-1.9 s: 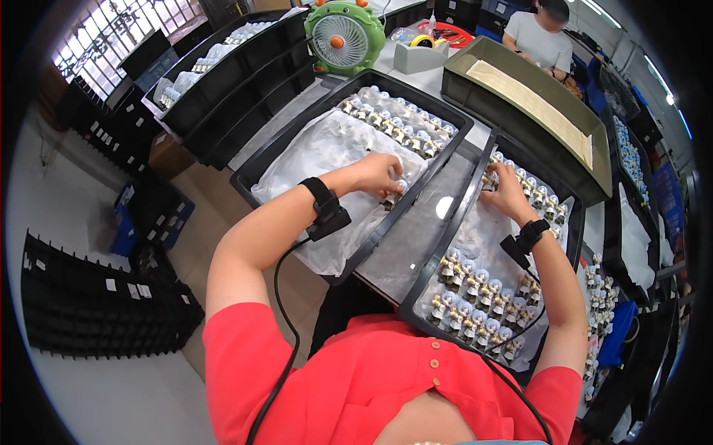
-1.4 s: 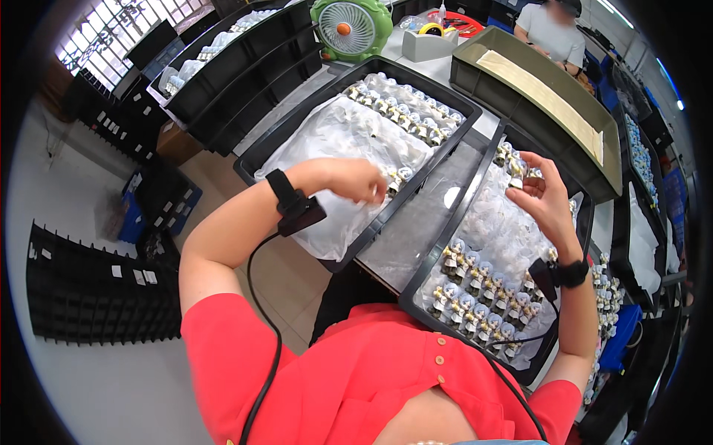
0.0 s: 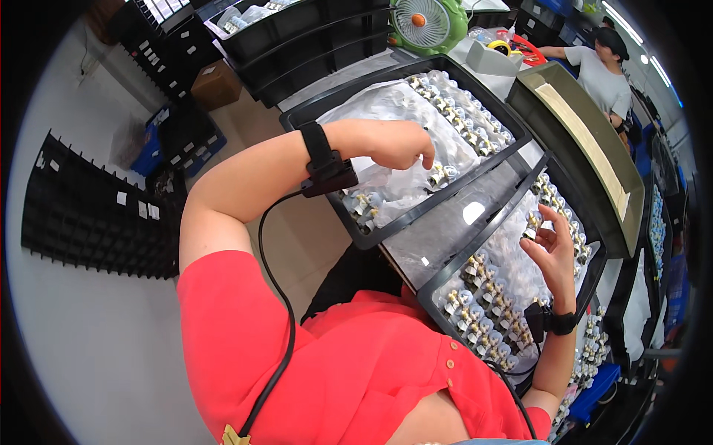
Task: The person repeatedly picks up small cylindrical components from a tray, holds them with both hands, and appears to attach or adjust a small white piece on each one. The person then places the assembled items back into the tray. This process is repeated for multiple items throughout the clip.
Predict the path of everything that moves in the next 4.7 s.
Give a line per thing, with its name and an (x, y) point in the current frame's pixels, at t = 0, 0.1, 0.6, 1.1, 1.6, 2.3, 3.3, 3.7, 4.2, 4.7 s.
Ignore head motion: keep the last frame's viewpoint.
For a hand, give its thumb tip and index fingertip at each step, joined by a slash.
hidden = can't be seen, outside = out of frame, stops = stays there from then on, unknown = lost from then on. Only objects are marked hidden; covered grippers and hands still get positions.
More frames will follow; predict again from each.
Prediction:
thin white liner sheet: (390, 161) (389, 162) (393, 166) (384, 155) (397, 141) stops
left hand: (411, 158)/(425, 165) (412, 155)/(427, 161) (418, 149)/(438, 157) (419, 197)/(421, 185) (489, 207)/(508, 179) (518, 234)/(532, 207) (433, 176)/(439, 162) (440, 171)/(448, 155) (524, 228)/(533, 197) (521, 208)/(524, 200)

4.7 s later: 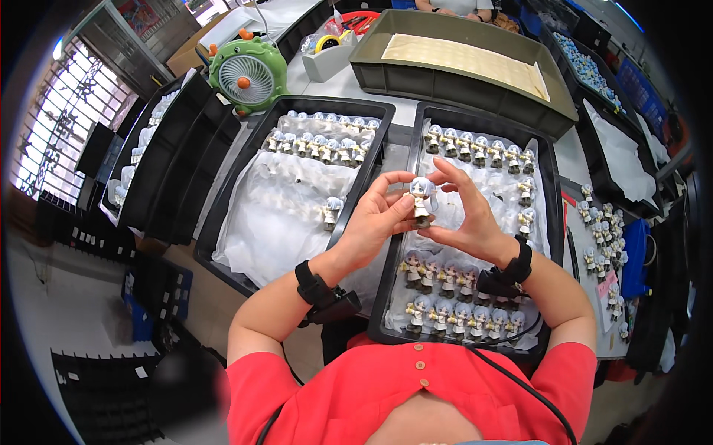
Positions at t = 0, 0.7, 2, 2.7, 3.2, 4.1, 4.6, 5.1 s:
small blue-haired figurine: (421, 200) (416, 201) (316, 202) (317, 203) stops
small blue-haired figurine: (525, 191) (525, 191) (525, 191) (525, 191) (523, 188) (421, 203) stops
left hand: (411, 195)/(416, 179) (406, 186)/(428, 181) (315, 205)/(316, 189) (318, 206)/(312, 193) (319, 194)/(311, 177) (421, 212)/(417, 175) (404, 200)/(407, 172) (401, 199)/(409, 173)
right hand: (426, 232)/(435, 161) (422, 232)/(440, 157) (454, 178)/(457, 138) (515, 187)/(515, 165) (520, 182)/(514, 155) (425, 225)/(428, 155) (426, 236)/(429, 154) (424, 234)/(428, 155)

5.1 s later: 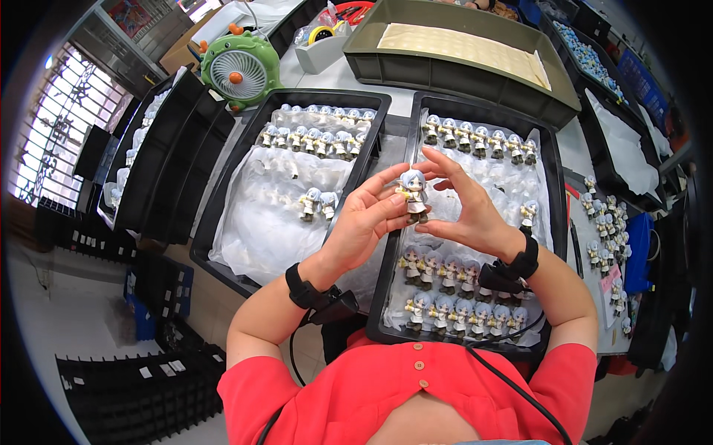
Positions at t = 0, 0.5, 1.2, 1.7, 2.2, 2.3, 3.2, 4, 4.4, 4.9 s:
small blue-haired figurine: (414, 196) (414, 195) (413, 196) (415, 207) (410, 207) (411, 207) (287, 180) (298, 192) (291, 201) (291, 201)
left hand: (398, 194)/(407, 166) (395, 192)/(407, 167) (395, 192)/(408, 168) (418, 210)/(421, 179) (402, 205)/(418, 169) (403, 203)/(420, 169) (299, 180)/(297, 162) (298, 194)/(296, 177) (304, 185)/(300, 165) (425, 198)/(430, 172)
right hand: (423, 229)/(426, 147) (421, 229)/(426, 146) (418, 229)/(421, 160) (413, 236)/(411, 173) (412, 241)/(422, 155) (412, 241)/(424, 154) (420, 222)/(423, 156) (430, 203)/(423, 162) (451, 166)/(447, 142) (474, 145)/(474, 102)

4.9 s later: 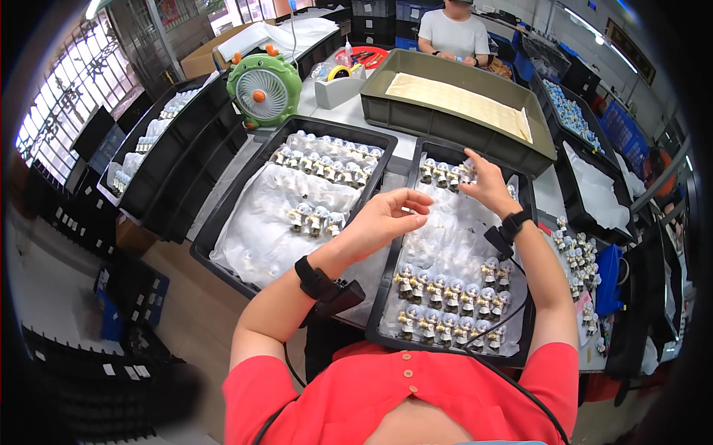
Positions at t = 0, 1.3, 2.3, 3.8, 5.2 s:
small blue-haired figurine: (468, 172) (427, 208) (426, 209) (424, 218) (282, 210)
left hand: (426, 219)/(429, 201) (405, 200)/(408, 196) (403, 202)/(409, 199) (416, 210)/(427, 206) (282, 216)/(282, 204)
right hand: (462, 187)/(466, 150) (422, 243)/(426, 189) (422, 240)/(430, 190) (435, 213)/(430, 205) (437, 209)/(432, 203)

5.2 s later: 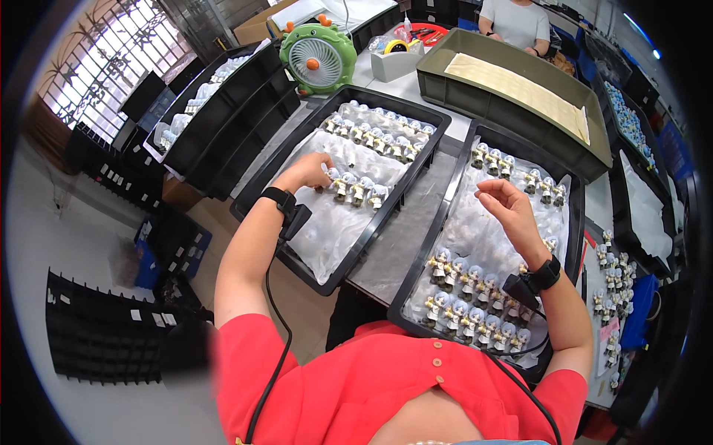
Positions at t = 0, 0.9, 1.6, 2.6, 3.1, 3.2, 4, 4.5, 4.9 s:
small blue-haired figurine: (506, 166) (509, 162) (468, 196) (465, 188) (462, 186) (460, 186) (460, 180) (315, 169) (318, 172)
left hand: (327, 184)/(329, 171) (428, 207)/(439, 184) (468, 195)/(460, 174) (464, 195)/(463, 173) (454, 183)/(455, 170) (454, 183)/(455, 171) (454, 178)/(461, 158) (316, 170)/(315, 157) (321, 172)/(320, 164)
right hand: (484, 196)/(479, 188) (507, 176)/(507, 137) (462, 228)/(486, 163) (469, 219)/(468, 200) (473, 210)/(476, 200) (471, 212)/(475, 200) (484, 205)/(472, 197) (480, 205)/(471, 199) (475, 208)/(469, 202)

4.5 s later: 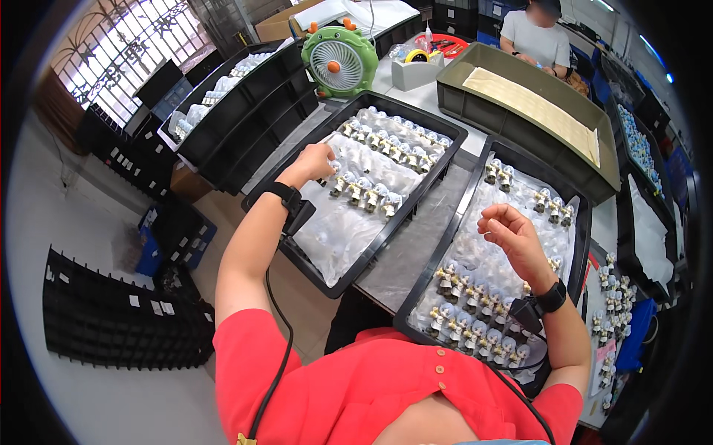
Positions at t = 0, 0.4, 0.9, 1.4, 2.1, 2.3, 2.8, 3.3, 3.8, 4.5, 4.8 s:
small blue-haired figurine: (506, 177) (506, 177) (506, 177) (509, 178) (488, 198) (487, 200) (488, 201) (490, 198) (488, 204) (488, 201) (497, 201)
left hand: (331, 172)/(331, 160) (335, 175)/(335, 167) (335, 168)/(331, 158) (463, 205)/(471, 188) (483, 222)/(484, 176) (480, 220)/(481, 186) (476, 214)/(481, 186) unknown
right hand: (492, 221)/(484, 214) (486, 223)/(480, 217) (502, 185)/(514, 183) (509, 187)/(514, 189) (484, 223)/(483, 215) (483, 227)/(484, 219) (494, 218)/(474, 216) (497, 219)/(477, 213) (473, 240)/(486, 219) (470, 242)/(491, 218) (476, 239)/(494, 216)

